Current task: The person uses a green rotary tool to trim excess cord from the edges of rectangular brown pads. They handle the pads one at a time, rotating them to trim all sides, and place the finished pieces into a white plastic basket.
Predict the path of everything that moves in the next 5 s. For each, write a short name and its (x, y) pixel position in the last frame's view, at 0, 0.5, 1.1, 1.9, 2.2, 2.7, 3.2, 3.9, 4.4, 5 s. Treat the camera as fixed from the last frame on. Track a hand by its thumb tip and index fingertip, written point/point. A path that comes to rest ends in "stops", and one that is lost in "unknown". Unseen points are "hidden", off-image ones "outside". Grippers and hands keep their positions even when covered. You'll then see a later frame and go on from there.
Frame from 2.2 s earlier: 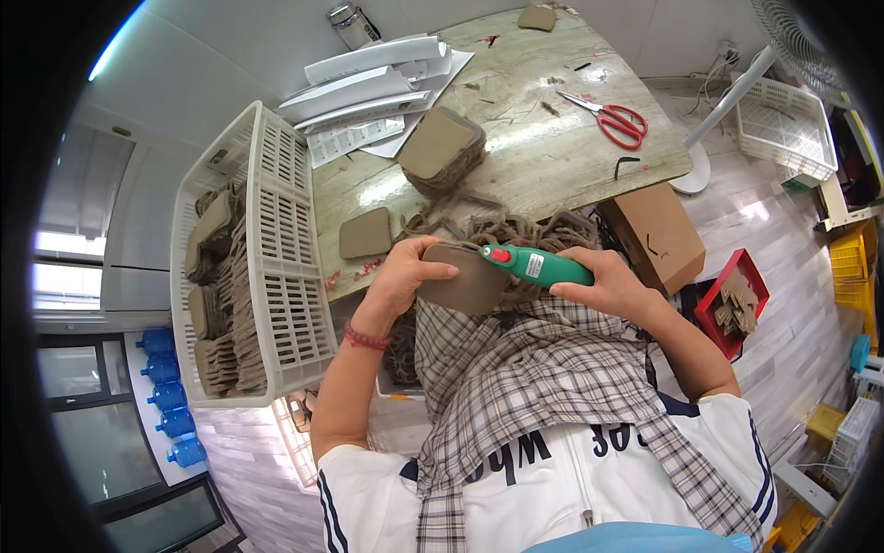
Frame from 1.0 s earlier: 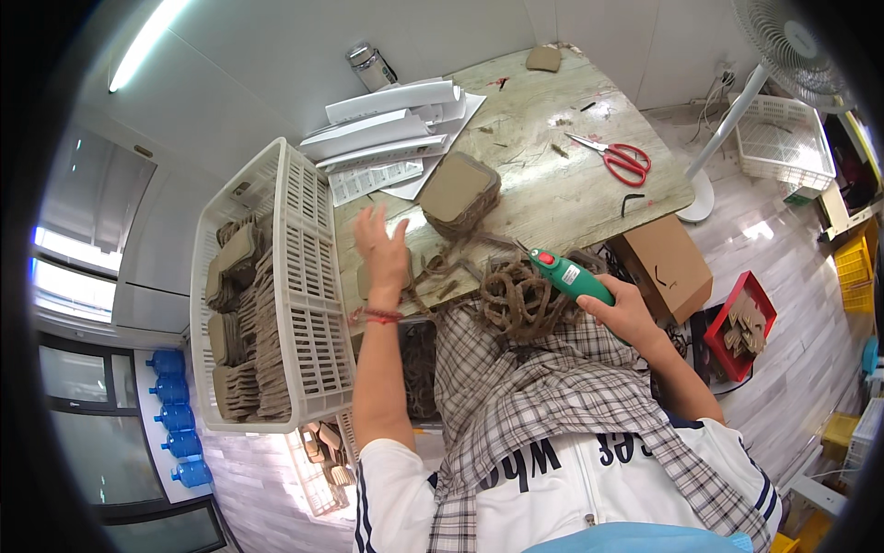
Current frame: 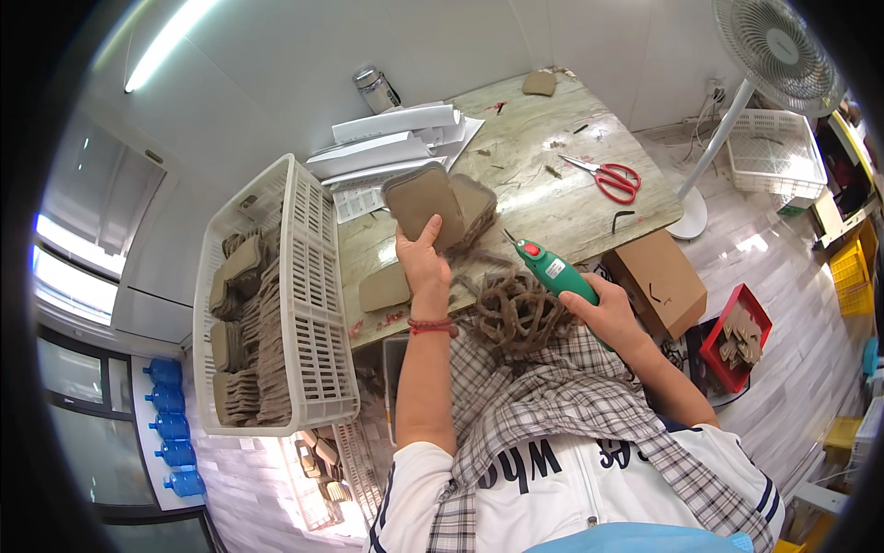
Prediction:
green rotary trimming tool: (557, 274) (544, 274) (552, 259) (574, 282) (564, 288) (560, 290) (555, 299) (549, 312) (522, 306) (562, 292)
brown rectangular pad: (424, 207) (437, 222) (475, 233) (478, 271) (485, 282) (486, 304) (453, 302) (471, 317) (486, 339) (376, 287)
left hand: (437, 215)/(418, 207) (455, 229)/(430, 220) (492, 245)/(470, 228) (478, 289)/(467, 251) (485, 302)/(479, 261) (479, 319)/(482, 288) (443, 295)/(440, 286) (464, 309)/(464, 298) (480, 328)/(485, 315) (448, 226)/(421, 206)
right hand: (564, 298)/(570, 286) (552, 300)/(557, 286) (558, 287)/(563, 274) (588, 310)/(591, 279) (576, 315)/(582, 284) (575, 312)/(576, 295) (572, 320)/(568, 306) (567, 334)/(567, 309) (540, 327)/(539, 306) (572, 312)/(578, 309)

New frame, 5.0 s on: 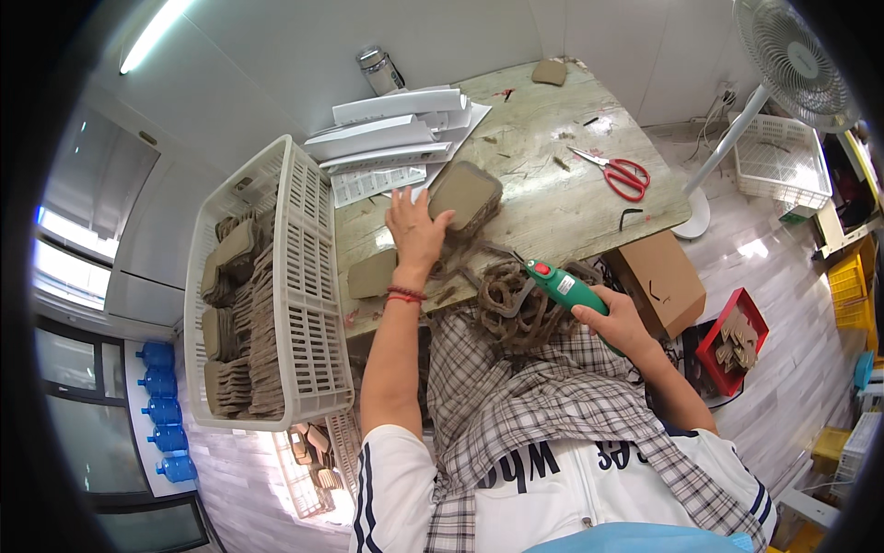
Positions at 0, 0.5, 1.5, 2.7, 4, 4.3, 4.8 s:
green rotary trimming tool: (566, 289) (568, 286) (553, 263) (565, 289) (551, 308) (540, 307) (536, 289)
brown rectangular pad: (464, 194) (460, 196) (464, 230) (481, 285) (465, 314) (474, 325) (379, 286)
left hand: (450, 214)/(423, 192) (456, 212)/(434, 213) (482, 236)/(466, 221) (479, 303)/(471, 263) (454, 298)/(455, 288) (468, 309)/(472, 299) (372, 276)/(370, 264)
right hand: (576, 311)/(581, 307) (576, 306)/(581, 301) (558, 294)/(565, 276) (578, 319)/(583, 285) (569, 330)/(569, 305) (559, 330)/(558, 306) (551, 311)/(550, 297)

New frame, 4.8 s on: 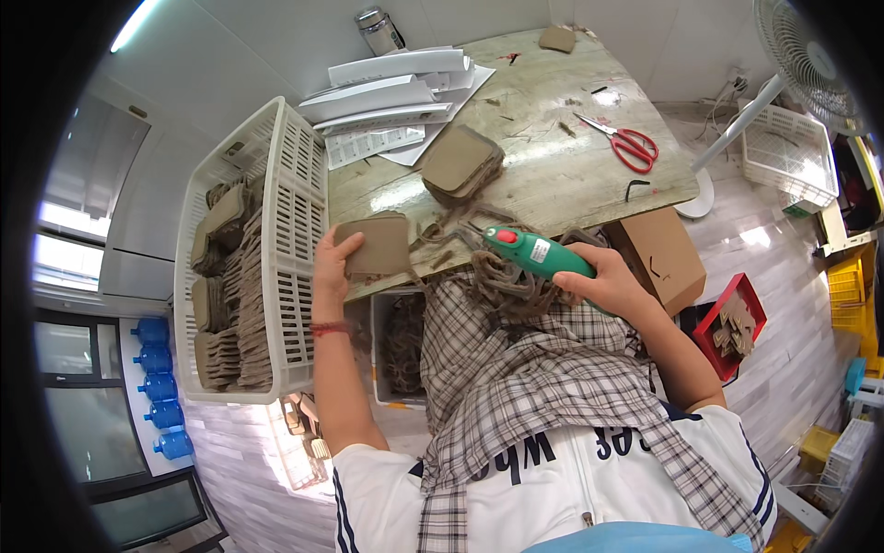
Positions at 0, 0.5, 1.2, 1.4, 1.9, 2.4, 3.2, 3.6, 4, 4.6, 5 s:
green rotary trimming tool: (540, 254) (569, 252) (552, 238) (554, 240) (559, 228) (579, 232) (558, 254) (564, 260) (555, 273) (539, 275) (544, 259)
brown rectangular pad: (459, 158) (459, 158) (438, 175) (443, 176) (474, 190) (483, 225) (494, 262) (470, 272) (455, 272) (484, 300) (363, 241)
left hand: (367, 237)/(365, 224) (457, 176)/(427, 154) (459, 189)/(433, 175) (465, 190)/(438, 177) (497, 208)/(473, 189) (492, 249)/(480, 217) (487, 286)/(489, 240) (458, 277)/(460, 255) (445, 258)/(444, 246) (478, 282)/(483, 270) (357, 233)/(350, 219)
right hand: (555, 279)/(554, 264) (578, 276)/(580, 268) (560, 268)/(566, 254) (560, 269)/(566, 254) (565, 259)/(571, 244) (590, 262)/(591, 246) (571, 285)/(577, 260) (582, 285)/(580, 273) (574, 296)/(573, 279) (558, 300)/(557, 275) (562, 285)/(561, 269)

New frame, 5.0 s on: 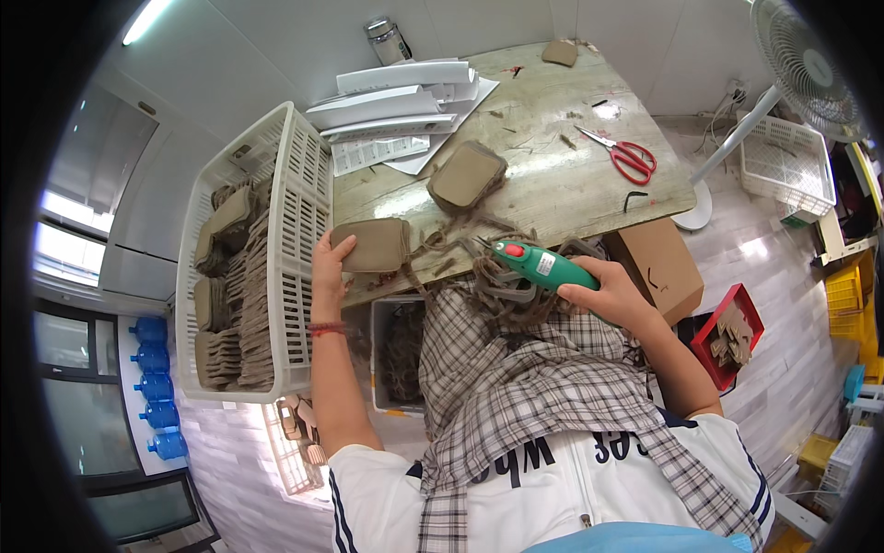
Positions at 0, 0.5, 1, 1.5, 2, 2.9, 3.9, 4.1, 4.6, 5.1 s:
green rotary trimming tool: (546, 267) (577, 261) (575, 251) (568, 248) (570, 242) (590, 257) (572, 272) (565, 277) (560, 287) (545, 289)
brown rectangular pad: (466, 174) (466, 174) (470, 174) (466, 177) (487, 189) (495, 239) (471, 270) (463, 268) (476, 284) (484, 309)
left hand: (364, 237)/(357, 223) (469, 192)/(443, 170) (465, 184)/(452, 177) (474, 194)/(446, 179) (496, 206)/(470, 185) (483, 259)/(480, 218) (458, 267)/(457, 247) (449, 257)/(447, 245) (468, 270)/(468, 259) (483, 294)/(482, 284)
right hand: (562, 291)/(561, 276) (586, 285)/(589, 280) (581, 275)/(583, 267) (572, 275)/(577, 261) (573, 273)/(578, 256) (603, 288)/(607, 260) (587, 297)/(586, 282) (580, 301)/(578, 287) (576, 314)/(578, 288) (562, 314)/(562, 290)

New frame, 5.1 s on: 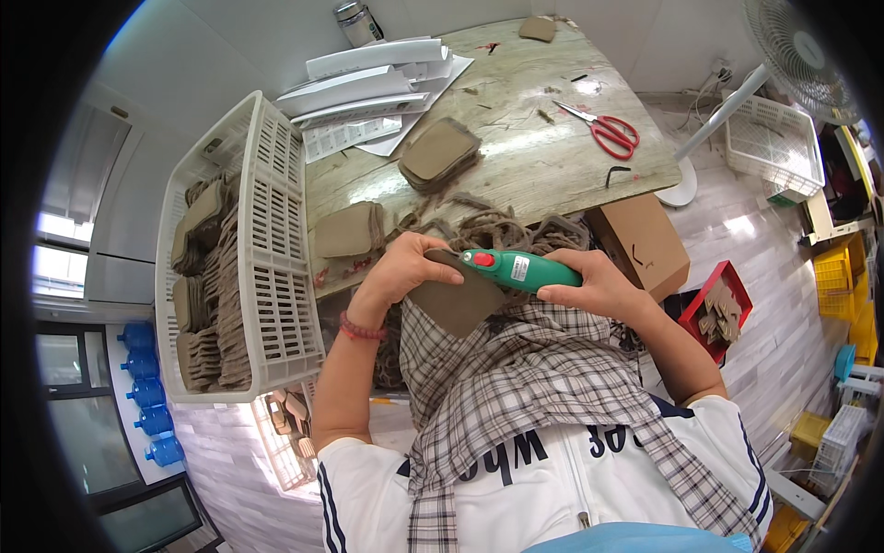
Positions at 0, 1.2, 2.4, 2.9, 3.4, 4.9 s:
green rotary trimming tool: (524, 271) (535, 252) (538, 228) (547, 216) (564, 214) (544, 265)
brown rectangular pad: (457, 296) (351, 241) (346, 236) stops
brown rectangular pad: (438, 149) (438, 149) (421, 155) (451, 166) (472, 201) (435, 258)
left hand: (458, 279)/(457, 268) (346, 232)/(339, 220) (436, 173)/(414, 162) (471, 186)/(451, 169) (480, 223)/(468, 201) (424, 245)/(424, 234)
right hand: (542, 297)/(541, 271) (548, 277)/(545, 263) (544, 259)/(553, 240) (551, 248)/(557, 231) (572, 247)/(575, 226) (563, 288)/(562, 271)

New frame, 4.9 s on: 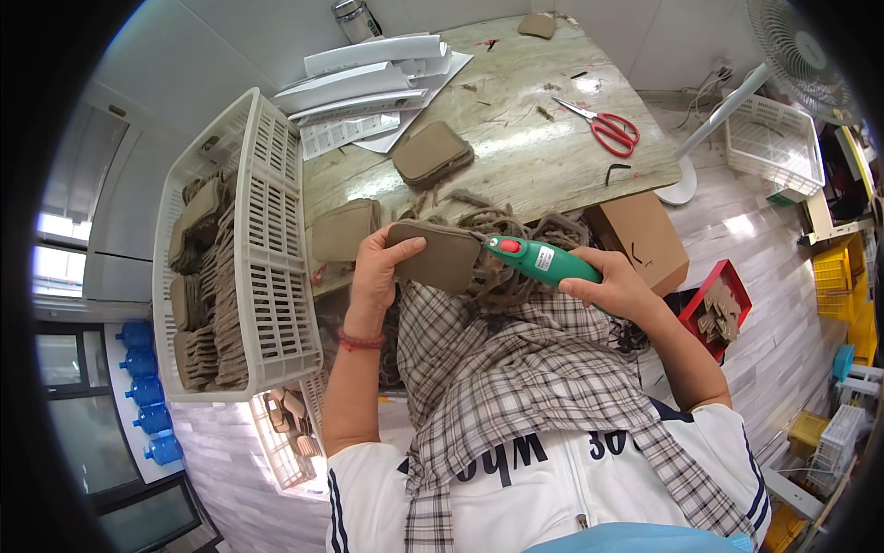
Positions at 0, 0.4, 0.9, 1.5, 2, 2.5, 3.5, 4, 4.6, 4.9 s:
green rotary trimming tool: (544, 263) (542, 268) (536, 269) (547, 247) (555, 240) (546, 230) (554, 224) (566, 216) (569, 254) (554, 249)
brown rectangular pad: (434, 256) (448, 266) (474, 290) (346, 231) stops
brown rectangular pad: (428, 151) (428, 151) (428, 151) (428, 151) (445, 165) (431, 162) (469, 177) (489, 202) (480, 240) (490, 252)
left hand: (423, 242)/(423, 231) (442, 248)/(442, 237) (471, 271)/(474, 259) (353, 191)/(334, 168) (436, 180)/(410, 164) (442, 178)/(418, 168) (488, 199)/(462, 175) (494, 230)/(476, 197) (462, 264)/(467, 214) (470, 277)/(480, 228)
right hand: (563, 287)/(562, 269) (560, 295)/(561, 268) (554, 297)/(555, 271) (558, 273)/(557, 262) (564, 266)/(566, 259) (553, 262)/(558, 245) (558, 254)/(564, 237) (573, 249)/(575, 234) (580, 286)/(586, 254) (568, 281)/(572, 254)

